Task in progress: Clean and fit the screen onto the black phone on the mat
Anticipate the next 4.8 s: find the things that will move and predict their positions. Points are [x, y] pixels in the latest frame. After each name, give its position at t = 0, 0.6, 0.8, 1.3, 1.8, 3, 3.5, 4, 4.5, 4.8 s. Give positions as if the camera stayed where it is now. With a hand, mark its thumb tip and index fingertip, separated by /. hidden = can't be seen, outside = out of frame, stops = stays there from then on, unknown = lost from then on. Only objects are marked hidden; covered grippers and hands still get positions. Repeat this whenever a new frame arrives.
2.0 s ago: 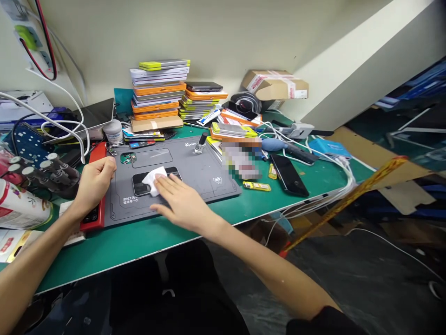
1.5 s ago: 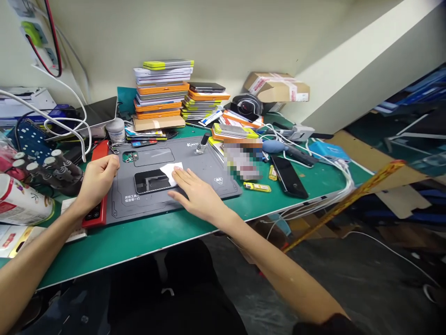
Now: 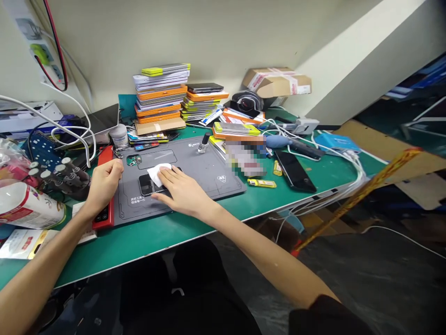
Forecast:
white cleaning wipe: [159, 174] [141, 182] [141, 184] [166, 171] [176, 172] [215, 169] stops
small glass bottle with black cap: [203, 145] [203, 145] [203, 145] [203, 145] [203, 145] [189, 146] [196, 138] [198, 137] stops
left hand: [123, 163]/[114, 178] [120, 160]/[114, 177] [121, 160]/[114, 177] [121, 161]/[114, 178] [136, 171]/[130, 179] [130, 168]/[129, 168] [138, 165]/[135, 150] [141, 168]/[138, 152] [139, 166]/[141, 155] [141, 167]/[138, 164]
right hand: [150, 201]/[156, 176] [128, 212]/[139, 182] [131, 213]/[140, 185] [159, 192]/[163, 174] [175, 186]/[172, 175] [186, 148]/[187, 144] [192, 141]/[195, 133] [190, 140]/[180, 132] [186, 135]/[175, 143] [192, 126]/[172, 150]

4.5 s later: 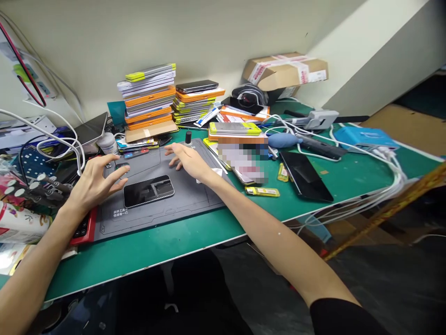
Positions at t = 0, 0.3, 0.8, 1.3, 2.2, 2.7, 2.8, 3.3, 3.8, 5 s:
clear glass screen protector: [143, 163] [144, 166] [143, 166] [143, 170] [147, 186] [148, 187] stops
left hand: [123, 178]/[126, 167] [124, 180]/[122, 176] [117, 181]/[125, 177] [126, 185]/[125, 161] [138, 197]/[138, 168] [141, 201]/[139, 174] [140, 202]/[139, 175] [141, 205]/[141, 178] stops
right hand: [170, 143]/[162, 151] [172, 135]/[158, 160] [167, 145]/[159, 165] [163, 164]/[159, 163] [166, 188]/[158, 170] [169, 195]/[157, 173] [169, 196]/[157, 174] [169, 197]/[158, 175] [171, 192]/[159, 175] [177, 193]/[162, 178]

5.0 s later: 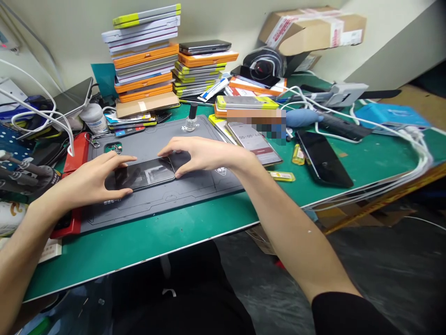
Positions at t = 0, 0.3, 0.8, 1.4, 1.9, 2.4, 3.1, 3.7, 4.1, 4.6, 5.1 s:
right hand: [175, 176]/[158, 159] [171, 157]/[159, 154] [171, 155]/[162, 159] [171, 158]/[163, 162] [171, 159]/[163, 163] [168, 179]/[160, 163] [169, 180]/[158, 163] [170, 180]/[158, 162] [168, 175]/[161, 162] [166, 164]/[161, 161] [163, 158]/[161, 160]

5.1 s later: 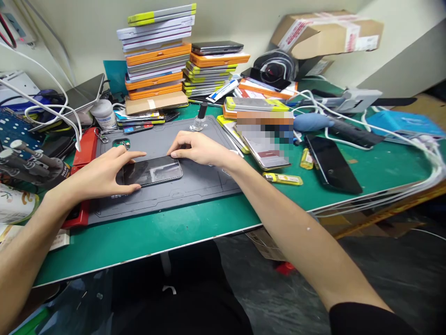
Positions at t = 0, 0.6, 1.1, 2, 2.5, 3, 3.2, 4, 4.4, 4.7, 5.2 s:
left hand: [143, 186]/[146, 155] [143, 186]/[145, 155] [143, 186]/[145, 156] [129, 193]/[138, 158] [136, 192]/[141, 159] [136, 191]/[139, 163] [135, 191]/[138, 163] [120, 164]/[123, 164] [115, 162]/[117, 169] stops
right hand: [171, 155]/[168, 158] [170, 153]/[168, 157] [170, 153]/[168, 157] [169, 155]/[168, 159] [169, 156]/[168, 159] [168, 154]/[166, 158] [168, 154]/[166, 158] [169, 162]/[155, 168] [163, 168]/[147, 173] [162, 166]/[146, 172] [171, 153]/[163, 163]

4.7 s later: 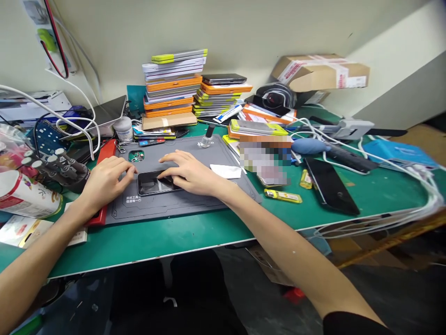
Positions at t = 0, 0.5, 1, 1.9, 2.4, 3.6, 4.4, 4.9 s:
white cleaning wipe: [226, 171] [226, 171] [226, 171] [226, 171] [212, 171] [176, 186] [162, 191] [151, 195]
left hand: [134, 170]/[133, 176] [133, 170]/[133, 175] [135, 172]/[135, 177] [136, 171]/[135, 175] [149, 197]/[149, 173] [151, 201]/[148, 178] stops
right hand: [174, 176]/[159, 180] [182, 165]/[174, 173] [177, 171]/[164, 176] [178, 166]/[169, 171] [215, 170]/[213, 168] [182, 199]/[177, 186] [167, 204]/[165, 187] [153, 211]/[155, 192]

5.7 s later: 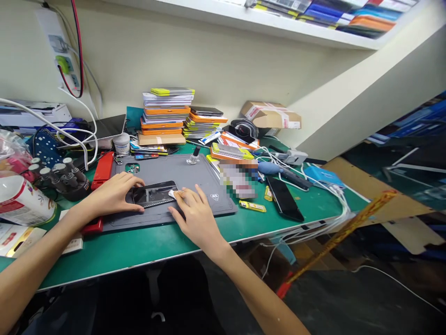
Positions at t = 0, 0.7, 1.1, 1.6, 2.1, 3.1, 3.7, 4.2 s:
white cleaning wipe: [172, 194] [156, 183] [148, 190] [153, 184] [165, 181] [173, 181] [180, 190] [178, 192]
right hand: [168, 206]/[170, 192] [147, 199]/[155, 184] [143, 205]/[147, 191] [153, 189]/[154, 188] [165, 180]/[164, 182] [174, 185]/[169, 184] [180, 191]/[181, 190] [178, 192]/[180, 191]

